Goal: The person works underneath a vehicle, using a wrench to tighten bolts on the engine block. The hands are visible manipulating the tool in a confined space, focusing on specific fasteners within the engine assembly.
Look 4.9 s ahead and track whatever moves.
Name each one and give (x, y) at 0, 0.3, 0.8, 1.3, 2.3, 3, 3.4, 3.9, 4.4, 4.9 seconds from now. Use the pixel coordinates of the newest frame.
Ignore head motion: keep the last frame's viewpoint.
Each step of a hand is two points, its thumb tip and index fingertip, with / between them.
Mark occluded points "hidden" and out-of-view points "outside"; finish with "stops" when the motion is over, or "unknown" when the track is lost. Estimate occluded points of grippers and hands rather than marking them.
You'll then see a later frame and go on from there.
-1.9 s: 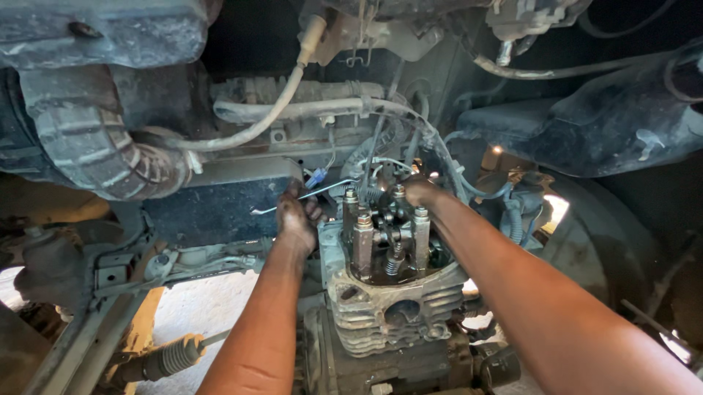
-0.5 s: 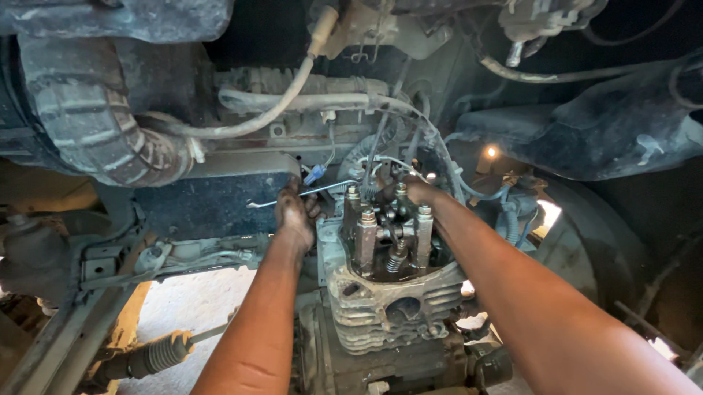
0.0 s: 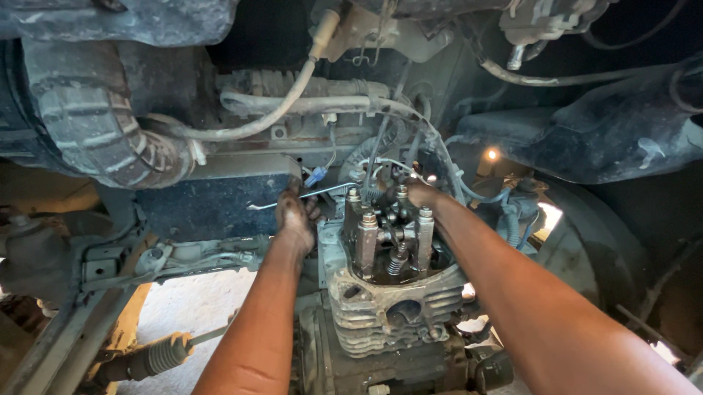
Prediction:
silver ring wrench: (302, 196) (301, 198) (300, 198) (300, 200) (299, 201) (294, 203) (293, 202) (268, 214) (282, 230) (323, 214)
left hand: (293, 190)/(304, 183) (294, 185)/(304, 191) (288, 190)/(299, 184) (295, 187)/(304, 193) (293, 187)/(302, 193) (290, 184)/(297, 192) (282, 193)/(293, 189) (266, 194)/(277, 191) (299, 206)/(296, 208) (341, 214)/(327, 223)
right hand: (390, 193)/(388, 194) (391, 192)/(389, 195) (394, 190)/(393, 194) (388, 193)/(385, 192) (393, 191)/(388, 189) (390, 208)/(388, 199) (395, 185)/(405, 190) (395, 195)/(380, 195) (378, 205)/(376, 194) (367, 207)/(365, 186)

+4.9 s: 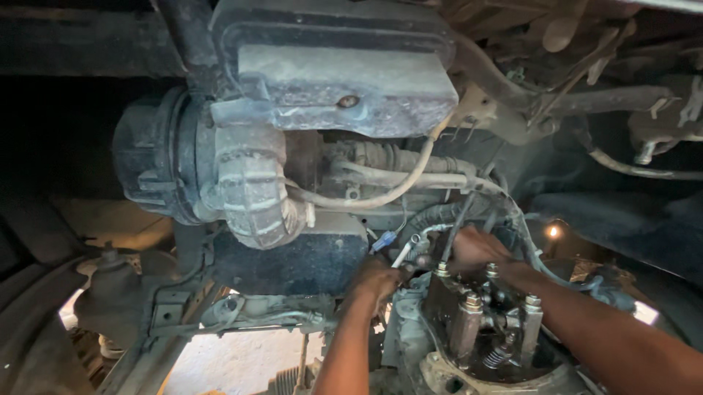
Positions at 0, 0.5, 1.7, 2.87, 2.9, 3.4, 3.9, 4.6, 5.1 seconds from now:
silver ring wrench: (391, 270) (388, 276) (383, 298) (389, 283) (388, 283) (387, 296) (372, 324) (371, 318) (338, 281)
left hand: (411, 271)/(392, 278) (412, 263)/(415, 268) (386, 261)/(401, 265) (416, 280)/(406, 285) (415, 279)/(407, 284) (395, 306)/(384, 305) (381, 347)/(375, 344) (385, 342)/(379, 333) (355, 291)/(346, 291)
right hand: (442, 268)/(438, 246) (416, 261)/(434, 251) (417, 261)/(433, 252) (425, 257)/(438, 244) (424, 257)/(438, 244) (421, 262)/(437, 248) (419, 270)/(433, 255) (422, 272)/(437, 246) (424, 277)/(442, 252)

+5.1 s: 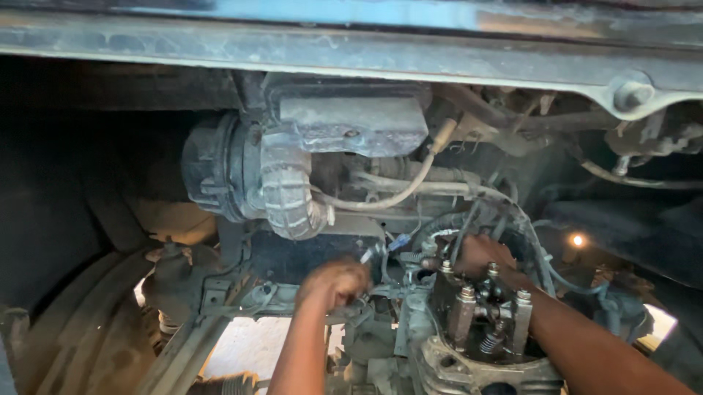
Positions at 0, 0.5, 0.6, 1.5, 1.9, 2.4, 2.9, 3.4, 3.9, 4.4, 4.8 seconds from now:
silver ring wrench: (354, 271) (387, 266) (382, 261) (402, 268) (408, 260) (413, 267) (415, 263) (416, 266) (422, 265) (420, 267) (416, 268)
left hand: (368, 279)/(361, 279) (400, 276)/(390, 278) (402, 256)/(382, 264) (409, 271)/(399, 263) (412, 271)/(407, 264) (415, 275)/(410, 267) (414, 275)/(426, 267) (429, 281)/(424, 263) (419, 284)/(426, 274) (422, 280)/(422, 271) (421, 281)/(426, 265)
right hand: (425, 268)/(444, 248) (478, 263)/(470, 254) (486, 266)/(476, 262) (471, 261)/(454, 262) (461, 272)/(454, 265) (465, 267)/(453, 268) (464, 262)/(451, 268) (448, 259)/(448, 256) (453, 252)/(451, 252) (446, 250)/(445, 247) (447, 243)/(444, 244)

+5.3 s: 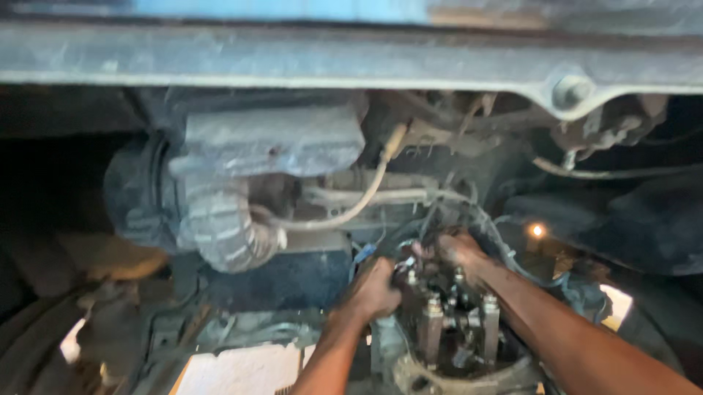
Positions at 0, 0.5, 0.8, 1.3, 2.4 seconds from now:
left hand: (392, 292)/(396, 277) (391, 289)/(397, 265) (393, 291)/(394, 261) (391, 282)/(400, 253) (395, 290)/(398, 277)
right hand: (414, 243)/(420, 250) (411, 246)/(423, 264) (416, 244)/(420, 256) (417, 264)/(422, 256) (424, 253)/(432, 247)

